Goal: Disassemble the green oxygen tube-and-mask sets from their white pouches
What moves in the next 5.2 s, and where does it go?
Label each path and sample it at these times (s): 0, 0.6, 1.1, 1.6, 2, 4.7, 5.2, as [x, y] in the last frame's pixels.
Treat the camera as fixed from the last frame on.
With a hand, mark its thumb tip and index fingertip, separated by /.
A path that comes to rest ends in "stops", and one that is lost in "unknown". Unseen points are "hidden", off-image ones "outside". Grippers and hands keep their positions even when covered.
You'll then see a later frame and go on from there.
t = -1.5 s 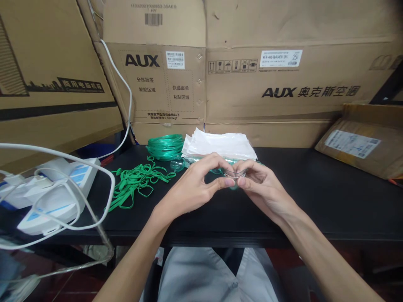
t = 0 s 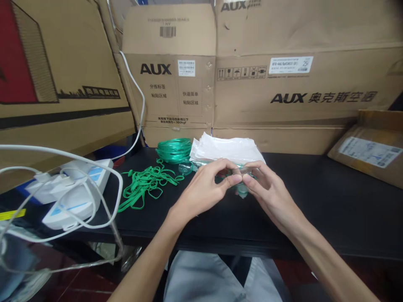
clear green oxygen mask: [242, 185] [243, 192] [242, 196] [242, 195] [246, 196] [262, 196] [262, 195]
green elastic strap: hidden hidden hidden [166, 170] [180, 148] [226, 191] [233, 185]
left hand: [242, 176]/[241, 178] [159, 177]/[166, 168] [159, 172]/[159, 174] [160, 166]/[162, 167] [179, 144]/[181, 142] [228, 193]/[225, 194] [229, 196]/[226, 200]
right hand: [245, 176]/[245, 172] [235, 195]/[231, 185] [234, 200]/[228, 190] [234, 199]/[228, 189] [239, 201]/[232, 190] unknown

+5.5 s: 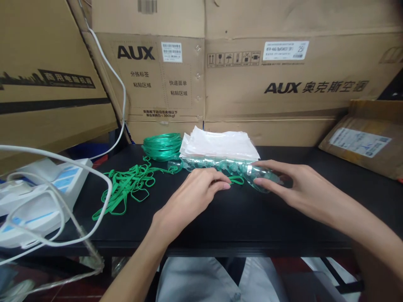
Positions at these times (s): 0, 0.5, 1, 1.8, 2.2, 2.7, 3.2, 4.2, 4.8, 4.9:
clear green oxygen mask: [263, 178] [251, 173] [250, 172] [251, 171] [250, 170] [245, 172] [243, 175] [249, 184] [245, 185] [246, 184]
green elastic strap: [234, 180] [229, 179] [228, 181] [233, 180] [236, 180] [237, 181] [236, 186] [249, 183] [240, 191] [238, 193]
left hand: [228, 184]/[231, 185] [239, 184]/[243, 186] [239, 183]/[243, 184] [240, 179]/[242, 181] [244, 182]/[245, 181] [246, 179]/[247, 183] [248, 177]/[248, 188] [249, 182]/[244, 196] [248, 184]/[246, 192] [240, 183]/[240, 188]
right hand: [256, 180]/[251, 166] [251, 181]/[243, 159] [250, 181]/[242, 160] [251, 181]/[245, 160] [250, 180]/[245, 157] [251, 179]/[246, 159] [250, 180]/[249, 184] [265, 166]/[265, 171] [244, 193]/[240, 162] [241, 195]/[235, 165]

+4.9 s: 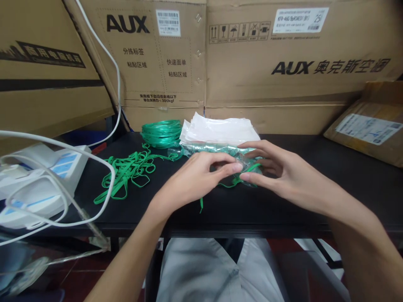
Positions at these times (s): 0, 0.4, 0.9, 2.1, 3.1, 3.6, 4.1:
clear green oxygen mask: [248, 169] [258, 160] [258, 156] [248, 158] [244, 161] [240, 166] [239, 164]
green elastic strap: [239, 178] [235, 178] [234, 170] [231, 170] [237, 165] [236, 165] [229, 159]
left hand: [243, 167]/[242, 173] [199, 200]/[212, 194] [229, 170]/[233, 175] [223, 162]/[226, 166] [230, 157]/[233, 156] [238, 158]/[245, 151] [248, 161]/[246, 153]
right hand: [243, 179]/[238, 149] [251, 167]/[248, 147] [253, 169]/[249, 143] [248, 177]/[251, 151] [251, 152]/[244, 153] [243, 156]/[241, 156] [246, 154]/[245, 155]

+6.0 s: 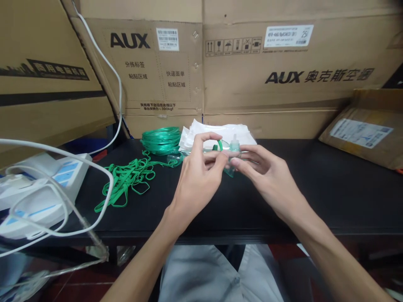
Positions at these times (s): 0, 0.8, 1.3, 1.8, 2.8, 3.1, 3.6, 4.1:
clear green oxygen mask: [230, 158] [246, 152] [252, 146] [259, 146] [267, 194] stops
green elastic strap: [220, 151] [228, 150] [236, 153] [235, 168] [227, 196] stops
left hand: [228, 153]/[223, 142] [238, 155]/[234, 144] [241, 164]/[239, 156] [240, 178]/[236, 183] [175, 127]/[169, 130] [178, 132]/[170, 132] [172, 124]/[168, 127] [165, 109]/[161, 113]
right hand: [232, 162]/[235, 151] [237, 164]/[249, 143] [247, 157]/[247, 136] [256, 152]/[255, 132] [260, 200]/[251, 182] stops

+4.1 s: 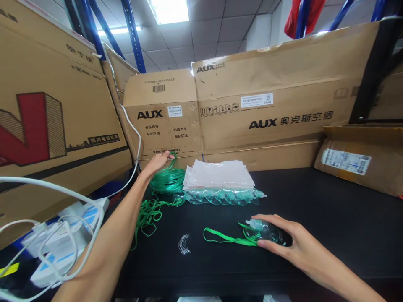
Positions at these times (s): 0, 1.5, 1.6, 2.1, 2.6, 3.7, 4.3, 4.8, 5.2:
clear green oxygen mask: [266, 232] [266, 232] [267, 232] [268, 232] [266, 232] [267, 232] [273, 227] [326, 218] [302, 201]
green elastic strap: [229, 238] [229, 241] [229, 240] [229, 240] [229, 241] [229, 244] [235, 243] [289, 223] [281, 213]
coiled green oxygen tube: [167, 172] [167, 176] [167, 174] [168, 172] [170, 173] [167, 156] [168, 82] [265, 244] [261, 269]
left hand: [173, 155]/[170, 158] [165, 169]/[162, 168] [163, 170]/[160, 170] [165, 167]/[162, 168] [170, 167]/[167, 165] [161, 145]/[154, 144] [149, 77]/[147, 87] [233, 201]/[227, 213] [228, 230]/[223, 227]
right hand: [258, 240]/[251, 219] [259, 240]/[250, 221] [259, 240]/[250, 220] [259, 241]/[250, 219] [259, 240]/[250, 219] [259, 240]/[250, 219] [266, 237]/[255, 216] [318, 223]/[313, 209] [302, 207]/[297, 193]

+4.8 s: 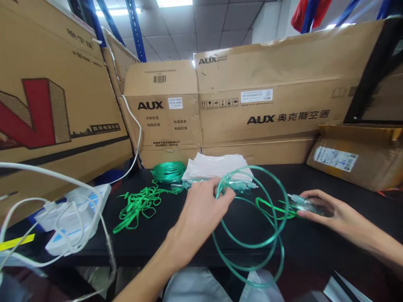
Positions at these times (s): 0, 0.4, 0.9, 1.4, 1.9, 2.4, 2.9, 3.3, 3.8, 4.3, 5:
clear green oxygen mask: [307, 206] [289, 191] [283, 186] [283, 186] [283, 186] [284, 183] [287, 186] [280, 190] [248, 210] [243, 207] [242, 205]
green elastic strap: [275, 210] [269, 202] [269, 196] [269, 196] [269, 196] [268, 197] [266, 202] [269, 191] [239, 213] [234, 211] [232, 207]
coiled green oxygen tube: [250, 222] [246, 245] [244, 246] [239, 246] [225, 222] [224, 223] [222, 224] [221, 223] stops
left hand: [225, 187]/[220, 198] [220, 214]/[216, 212] [223, 206]/[223, 209] [224, 213]/[218, 215] [210, 214]/[211, 221] [219, 231]/[220, 232] [226, 212]/[230, 213] [225, 210]/[230, 212] [226, 209]/[229, 208] [226, 206]/[229, 206] [228, 204]/[230, 205]
right hand: [299, 210]/[297, 199] [288, 196]/[286, 185] [238, 210]/[235, 212] [223, 208]/[224, 211] [234, 203]/[235, 211] [276, 167]/[282, 177] [280, 185]/[288, 180] [268, 197]/[270, 183] [242, 222]/[239, 203] [235, 216]/[231, 198] [237, 211]/[230, 197]

